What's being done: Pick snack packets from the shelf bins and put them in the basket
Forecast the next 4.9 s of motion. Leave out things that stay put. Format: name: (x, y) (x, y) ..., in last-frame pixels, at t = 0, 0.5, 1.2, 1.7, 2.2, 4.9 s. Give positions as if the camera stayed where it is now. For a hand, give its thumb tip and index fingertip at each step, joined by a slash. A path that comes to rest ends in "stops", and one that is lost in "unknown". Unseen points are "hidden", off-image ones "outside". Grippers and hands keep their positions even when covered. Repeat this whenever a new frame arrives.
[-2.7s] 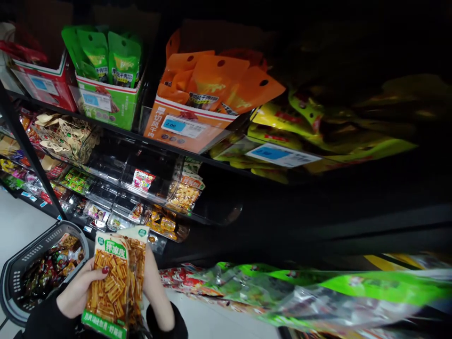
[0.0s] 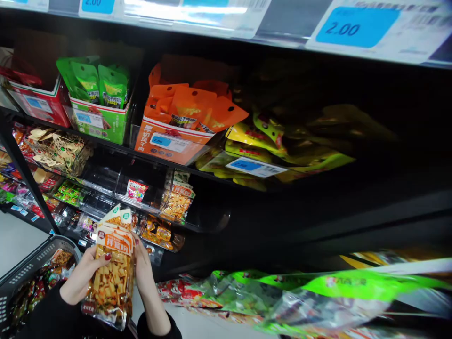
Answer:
stack of snack packets: (112, 271) (108, 257) (101, 255) (120, 274) (118, 265) (116, 269)
left hand: (113, 258)/(113, 248) (111, 247)/(108, 244) (94, 242)/(95, 237) (109, 259)/(112, 253) (111, 257)/(114, 254) (113, 255)/(115, 262)
right hand: (137, 239)/(126, 232) (119, 259)/(128, 255) (158, 250)/(156, 254) unknown

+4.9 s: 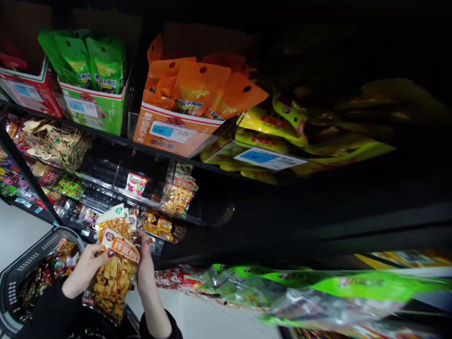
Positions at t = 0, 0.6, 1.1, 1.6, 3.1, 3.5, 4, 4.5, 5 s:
stack of snack packets: (114, 264) (103, 235) (113, 254) (118, 255) (107, 249) (104, 249) (112, 251) (111, 252) (104, 243)
left hand: (112, 250)/(114, 256) (102, 243)/(106, 239) (107, 263)/(110, 233) (115, 259)/(113, 239) (96, 243)/(87, 223) (98, 247)/(95, 239) (108, 249)/(107, 242) (106, 245)/(104, 240) (97, 246)/(98, 243)
right hand: (149, 243)/(136, 233) (159, 240)/(154, 242) unknown

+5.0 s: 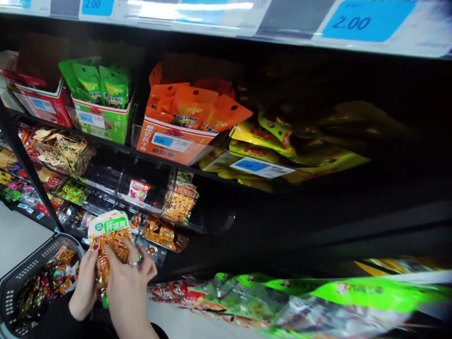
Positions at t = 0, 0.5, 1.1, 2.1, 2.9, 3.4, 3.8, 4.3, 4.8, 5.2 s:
stack of snack packets: (108, 247) (111, 254) (117, 257) (110, 239) (116, 258) (116, 258) (110, 245) (108, 256) (110, 253) (118, 260)
left hand: (101, 248)/(102, 246) (107, 251)/(103, 240) (114, 250)/(112, 240) (109, 246)/(107, 237) (106, 245)/(106, 241) (108, 248)/(107, 237) (107, 248)/(108, 242) (104, 249)/(101, 240) (99, 240)/(100, 235) (109, 248)/(111, 245)
right hand: (110, 259)/(109, 241) (174, 246)/(174, 243) (138, 247)/(133, 241) (112, 262)/(111, 253) (151, 248)/(155, 243) (130, 257)/(136, 262) (122, 265)/(119, 266) (120, 255)/(125, 248) (165, 254)/(171, 257) (143, 249)/(139, 250)

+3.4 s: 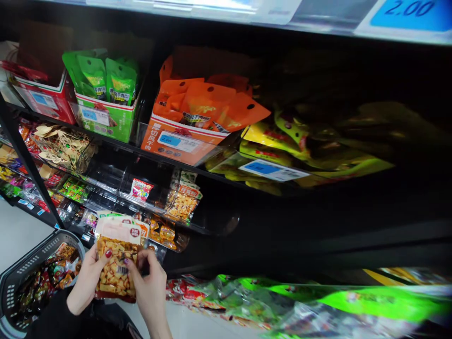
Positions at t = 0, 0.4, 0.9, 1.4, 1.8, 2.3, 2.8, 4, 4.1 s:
stack of snack packets: (118, 258) (112, 245) (109, 256) (112, 253) (120, 261) (107, 241) (117, 258) (117, 262) (117, 264)
left hand: (110, 248)/(109, 236) (109, 248)/(110, 241) (106, 249)/(103, 240) (101, 240)/(102, 234) (111, 248)/(113, 244) (111, 245)/(115, 241) (111, 253)/(115, 256) (115, 256)/(110, 236) (118, 262)/(113, 241)
right hand: (132, 258)/(138, 263) (124, 266)/(121, 267) (122, 255)/(127, 248) (168, 255)/(174, 258) (146, 250)/(141, 250) (148, 257)/(148, 266) (135, 259)/(133, 250) (140, 260)/(135, 249) (124, 267)/(130, 245)

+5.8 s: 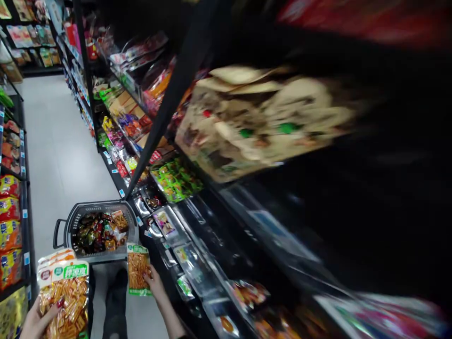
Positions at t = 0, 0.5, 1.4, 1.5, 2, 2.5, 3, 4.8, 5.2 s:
stack of snack packets: (64, 299) (86, 251) (106, 259) (104, 258) (100, 259) (103, 259) (110, 256) hidden (96, 252)
green-label snack packet: (138, 269) (124, 219) (119, 241) (119, 241) (119, 241) hidden hidden hidden hidden
green-label snack packet: (71, 303) (90, 253) (126, 252) (137, 257) (128, 222) (119, 226) hidden hidden (117, 240)
orange-label snack packet: hidden hidden (107, 260) (105, 260) (101, 261) (104, 260) (116, 255) (111, 246) (137, 250)
left hand: (67, 297)/(57, 277) (85, 248)/(78, 245) (103, 255)/(100, 245) (102, 256)/(97, 246) (99, 256)/(94, 247) (100, 256)/(98, 247) (104, 254)/(105, 245) unknown
right hand: (142, 266)/(144, 264) (125, 215)/(126, 216) (128, 246)/(129, 241) (131, 247)/(128, 246) (130, 215)/(131, 217) (115, 218)/(117, 217) (118, 249)/(121, 245) (112, 242)/(115, 241) (130, 242)/(127, 244)

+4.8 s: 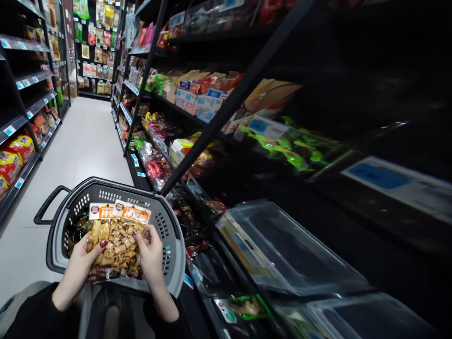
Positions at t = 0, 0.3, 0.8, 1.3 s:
orange-label snack packet: (128, 240) (193, 267) (150, 230) (136, 227)
right hand: (134, 231)/(138, 234) (173, 243)/(166, 248) (165, 217)/(161, 218) (136, 214)/(141, 216)

